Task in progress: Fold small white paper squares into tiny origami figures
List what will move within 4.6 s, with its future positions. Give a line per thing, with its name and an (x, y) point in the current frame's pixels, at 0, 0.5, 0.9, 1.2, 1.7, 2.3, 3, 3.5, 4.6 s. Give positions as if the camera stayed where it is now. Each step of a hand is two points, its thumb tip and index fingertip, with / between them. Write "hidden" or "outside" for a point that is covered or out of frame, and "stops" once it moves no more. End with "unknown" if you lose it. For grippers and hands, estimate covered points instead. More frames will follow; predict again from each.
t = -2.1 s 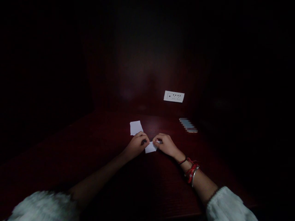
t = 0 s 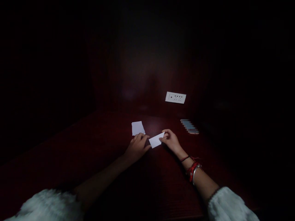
folded white paper: (157, 141) (158, 142) (156, 145) (156, 145) (157, 145) (157, 146) (156, 146) (156, 146) (154, 146)
left hand: (151, 144)/(151, 138) (155, 154)/(161, 150) (154, 156)/(158, 149) (153, 156)/(158, 149) (154, 154)/(158, 148) (155, 152)/(156, 147) (157, 152)/(157, 146) (156, 149)/(157, 146) (149, 151)/(154, 146)
right hand: (161, 138)/(162, 132) (163, 140)/(158, 138) (158, 144)/(155, 145) (157, 145)/(155, 145) (158, 145)/(155, 146) (159, 144)/(155, 144) (159, 144)/(155, 143) (159, 144)/(156, 143) (163, 144)/(161, 144)

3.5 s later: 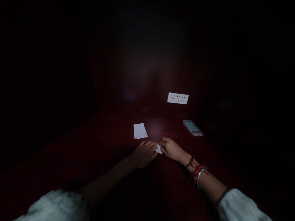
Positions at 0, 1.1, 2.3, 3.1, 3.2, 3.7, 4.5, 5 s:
left hand: (159, 153)/(159, 149) (152, 155)/(156, 150) (155, 149)/(153, 148) (153, 144)/(155, 145) (153, 146)/(155, 146) stops

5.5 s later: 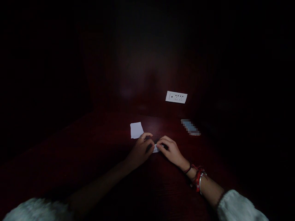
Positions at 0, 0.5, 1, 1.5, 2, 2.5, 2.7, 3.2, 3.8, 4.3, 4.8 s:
folded white paper: (156, 149) (156, 148) (155, 148) (155, 148) (154, 148) (155, 147) (156, 146) (158, 147) (155, 153) (155, 152) (154, 155)
left hand: (153, 146)/(155, 148) (152, 147)/(154, 148) (152, 146)/(152, 147) (153, 147)/(153, 147) (152, 147)/(154, 148) (152, 147)/(154, 147) (152, 145)/(153, 146) (152, 146)/(152, 147) (151, 153)/(153, 149) stops
right hand: (159, 145)/(157, 147) (159, 145)/(158, 146) (160, 145)/(158, 145) (159, 146)/(158, 148) (159, 146)/(157, 148) (159, 146)/(157, 148) (161, 144)/(159, 146) (162, 141)/(161, 145) (159, 151)/(157, 150) (157, 154)/(156, 150) (163, 154)/(164, 154)

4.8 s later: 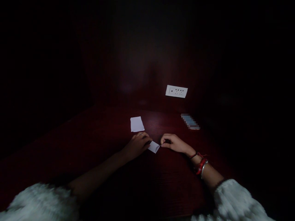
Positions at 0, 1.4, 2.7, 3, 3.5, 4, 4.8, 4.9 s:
left hand: (150, 145)/(154, 141) (152, 149)/(152, 145) (151, 151)/(154, 143) (152, 148)/(154, 148) (151, 148)/(155, 143) (148, 143)/(150, 139) (148, 146)/(152, 142) (148, 147)/(152, 142)
right hand: (162, 146)/(163, 146) (161, 148)/(157, 149) (161, 147)/(158, 141) (162, 149)/(158, 142) (161, 149)/(161, 140) (161, 148)/(162, 141) (163, 148)/(158, 139) (164, 148)/(159, 139)

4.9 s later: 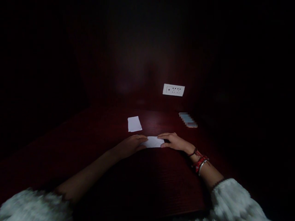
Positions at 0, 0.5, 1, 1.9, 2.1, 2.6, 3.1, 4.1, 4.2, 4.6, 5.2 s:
folded white paper: (153, 142) (153, 142) (150, 140) (151, 147) (151, 146) (151, 144) (151, 144) (149, 146) stops
left hand: (146, 147)/(150, 141) (144, 148)/(149, 142) (141, 137)/(145, 130) (148, 149)/(152, 138) (148, 149)/(152, 134) (149, 147)/(150, 130) (149, 147)/(152, 128) (151, 142)/(154, 128) (150, 140)/(153, 127) (149, 138)/(150, 128) (146, 135)/(148, 134)
right hand: (162, 147)/(157, 138) (164, 143)/(159, 138) (165, 139)/(162, 130) (163, 139)/(162, 137) (161, 139)/(160, 132) (160, 139)/(162, 129) (158, 141)/(157, 129) (157, 140)/(154, 132) (157, 140)/(154, 134) (156, 136)/(154, 138) (156, 135)/(156, 138)

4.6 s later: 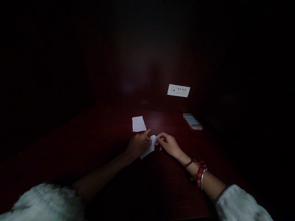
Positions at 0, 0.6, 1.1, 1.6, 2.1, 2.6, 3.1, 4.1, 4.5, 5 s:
folded white paper: (150, 147) (149, 147) (155, 138) (154, 131) (153, 131) (153, 134) (158, 132) (154, 131) (155, 132) (156, 135)
left hand: (151, 140)/(152, 129) (148, 136)/(151, 136) (152, 138)/(154, 135) (153, 135)/(152, 129) (156, 138)/(154, 132) (157, 138)/(153, 131) (156, 137)/(153, 134) (153, 135)/(154, 134) (154, 135)/(156, 135) (154, 136)/(156, 136)
right hand: (158, 138)/(156, 140) (158, 138)/(159, 141) (161, 137)/(159, 134) (162, 136)/(157, 134) (162, 136)/(158, 134) (162, 136)/(157, 133) (161, 137)/(156, 134) (160, 135)/(155, 132) (160, 136)/(156, 133) (159, 136)/(155, 135)

